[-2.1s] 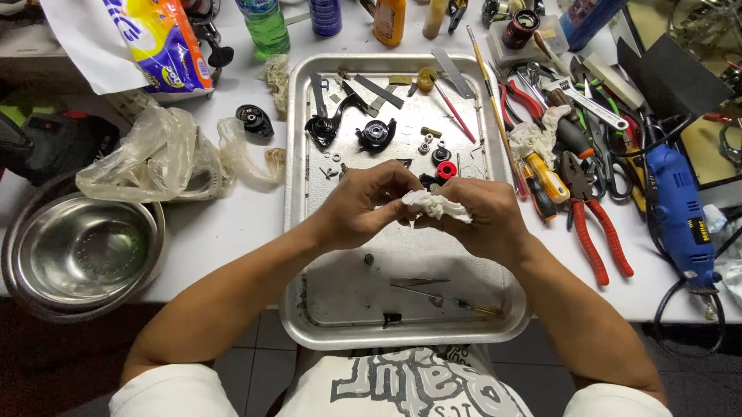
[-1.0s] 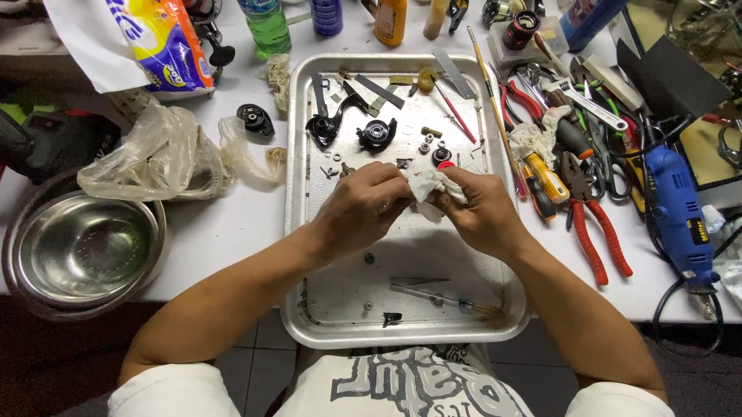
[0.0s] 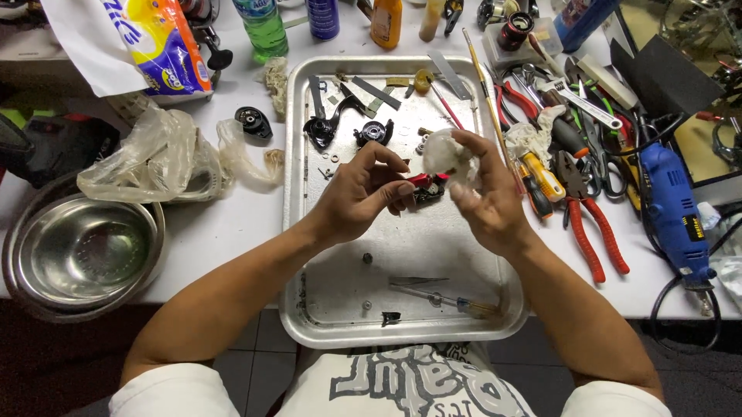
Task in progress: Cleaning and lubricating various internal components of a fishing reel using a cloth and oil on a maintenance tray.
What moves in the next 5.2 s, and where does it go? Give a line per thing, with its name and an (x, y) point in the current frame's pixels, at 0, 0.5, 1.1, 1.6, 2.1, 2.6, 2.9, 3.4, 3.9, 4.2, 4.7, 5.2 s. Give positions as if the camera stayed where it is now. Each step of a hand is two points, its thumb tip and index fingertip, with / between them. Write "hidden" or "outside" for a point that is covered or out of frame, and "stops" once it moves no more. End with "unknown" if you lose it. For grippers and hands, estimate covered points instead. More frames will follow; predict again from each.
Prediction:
crumpled white tissue: (448, 158) (434, 222) (439, 164) (447, 176) (433, 188) (449, 171) (428, 253) (450, 262) stops
curved red reel trim piece: (421, 181) (419, 188) (423, 179) (416, 167) (417, 176) (417, 186) (408, 150) (419, 171) (421, 192) (408, 209) (396, 229) (400, 231)
left hand: (409, 186)/(408, 173) (406, 187)/(400, 173) (415, 196)/(417, 182) (405, 180)/(411, 169) (414, 203)/(419, 194) (410, 195)/(416, 189) (395, 166)/(396, 159) (399, 176)/(404, 174) (405, 192)/(405, 192) (388, 168)/(395, 149) (366, 144)/(375, 128) (306, 117)/(318, 79)
right hand: (452, 177)/(448, 131) (423, 196)/(417, 189) (455, 171)/(447, 150) (445, 169)/(445, 158) (434, 179)/(438, 173) (456, 166)/(457, 167) (418, 253)/(426, 250) (429, 236)/(439, 238) (429, 200)/(422, 180) (427, 219)/(421, 203) (413, 238)/(416, 227) (411, 251)/(410, 228)

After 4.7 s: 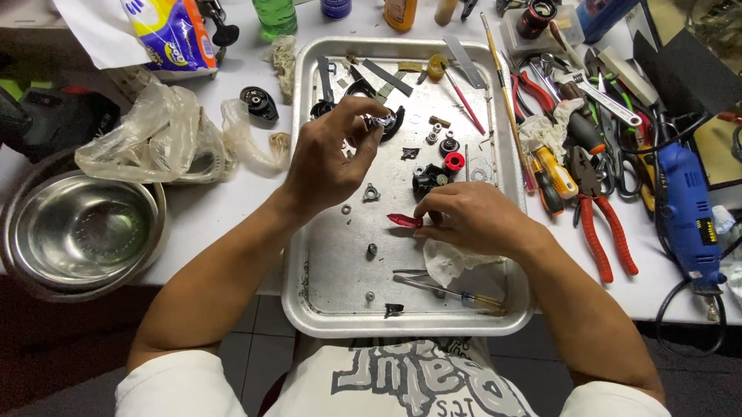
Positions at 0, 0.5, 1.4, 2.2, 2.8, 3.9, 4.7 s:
round black reel rotor: (384, 123) (384, 123) (384, 123) (384, 124) (384, 117) (437, 170) (433, 184)
left hand: (378, 130)/(389, 113) (316, 99)/(331, 57) (324, 111)/(326, 52) (367, 131)/(368, 109) (365, 116)/(366, 104) (419, 181)/(431, 152) (426, 208)/(423, 180)
right hand: (421, 230)/(424, 219) (418, 243)/(417, 220) (419, 222)/(419, 206) (428, 188)/(423, 180) (438, 177)/(433, 170) (438, 187)/(445, 142) (452, 184)/(421, 169)

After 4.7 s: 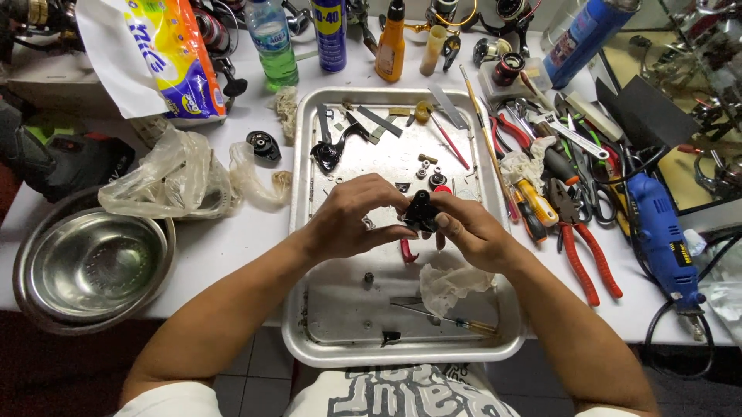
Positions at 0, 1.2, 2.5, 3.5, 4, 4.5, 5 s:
round black reel rotor: (422, 213) (435, 174) (385, 144) (381, 150) stops
left hand: (416, 234)/(412, 209) (345, 138)/(350, 146) (332, 122)/(333, 136) (339, 128)/(334, 144) (346, 155)/(359, 151) (345, 150)/(353, 153) (367, 162)/(370, 164)
right hand: (440, 213)/(411, 200) (438, 194)/(438, 159) (385, 157)/(389, 138) (436, 188)/(431, 173) (473, 163)/(457, 145) (437, 198)/(428, 179) (427, 224)/(418, 189)

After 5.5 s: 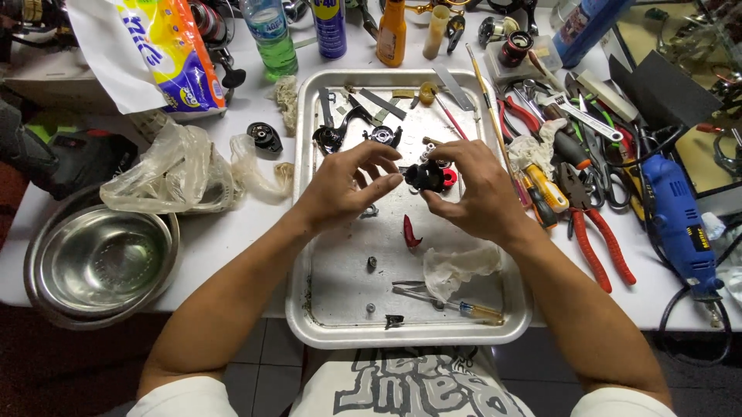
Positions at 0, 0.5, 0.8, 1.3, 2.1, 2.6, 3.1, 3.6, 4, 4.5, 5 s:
black reel body housing: (424, 176) (419, 179) (393, 165) (368, 137) (393, 158) (409, 171) (421, 188) (438, 208) (435, 213) stops
small metal ball bearing: (347, 225) (347, 225) (347, 225) (347, 225) (347, 225) hidden hidden hidden hidden (388, 197) (403, 206)
left hand: (400, 179)/(400, 160) (411, 183)/(410, 165) (379, 153)/(389, 140) (346, 119)/(360, 111) (381, 137)/(388, 127) (396, 166)/(398, 152) (402, 190)/(396, 164) (339, 229)/(342, 217) (341, 226)/(339, 221) (384, 200)/(383, 190) (404, 206)/(402, 171)
right hand: (423, 193)/(426, 153) (410, 193)/(423, 154) (437, 166)/(445, 146) (444, 157)/(438, 145) (433, 165)/(432, 143) (407, 194)/(414, 144) (411, 196)/(415, 164) (435, 218)/(434, 189) (435, 225)/(432, 194) (437, 181)/(430, 174) (404, 204)/(397, 195)

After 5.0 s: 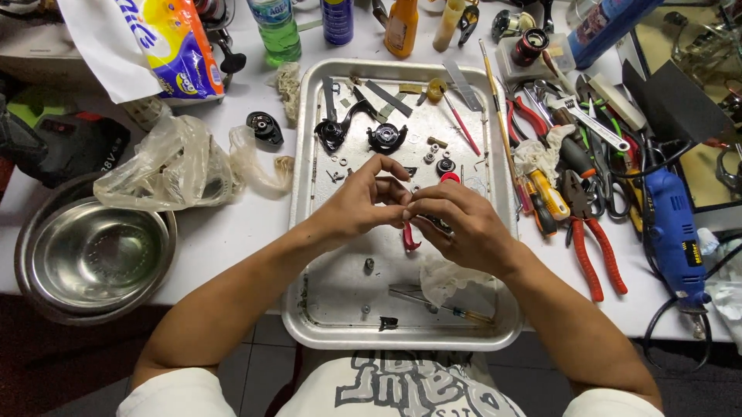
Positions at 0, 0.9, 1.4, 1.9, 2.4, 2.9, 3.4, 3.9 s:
small metal ball bearing: (407, 213) (389, 196) (380, 174) (373, 165) (365, 156) (372, 161) (395, 162) (389, 179)
orange oil bottle with black nozzle: (401, 27) (401, 27) (401, 27) (401, 27) (401, 14) (462, 14) (480, 146) (461, 161)
left hand: (408, 214)/(408, 177) (391, 192)/(386, 160) (378, 176)/(371, 141) (374, 165)/(361, 135) (359, 160)/(355, 131) (367, 164)/(362, 136) (393, 166)/(390, 130) (385, 179)/(381, 144)
right hand: (410, 215)/(403, 208) (445, 208)/(431, 181) (386, 182)/(374, 164) (401, 132)/(401, 108) (393, 35)/(412, 12) (435, 41)/(464, 18) (472, 165)/(481, 126) (473, 167)/(463, 141)

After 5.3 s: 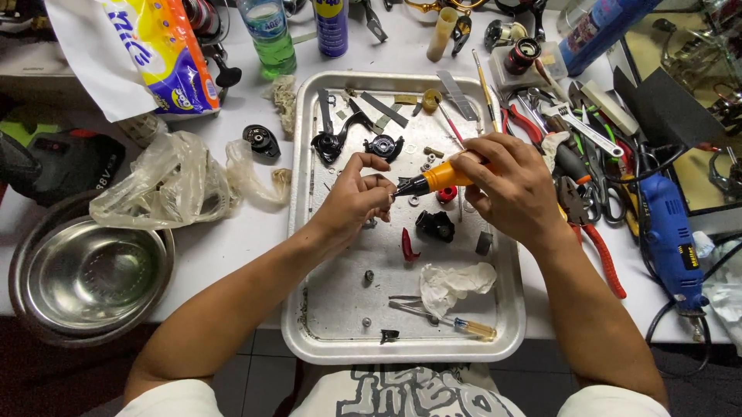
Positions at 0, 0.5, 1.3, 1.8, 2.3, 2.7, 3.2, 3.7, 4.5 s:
orange oil bottle with black nozzle: (448, 175) (448, 175) (447, 175) (447, 174) (464, 167) (463, 166) (460, 169) (475, 177) (449, 208)
right hand: (469, 177)/(450, 156) (472, 174)/(451, 156) (475, 176)/(453, 157) (476, 175)/(453, 157) (471, 174)/(463, 149) (466, 178)/(461, 150) (466, 181)/(458, 153) (465, 199)/(477, 153) (442, 235)/(439, 199)

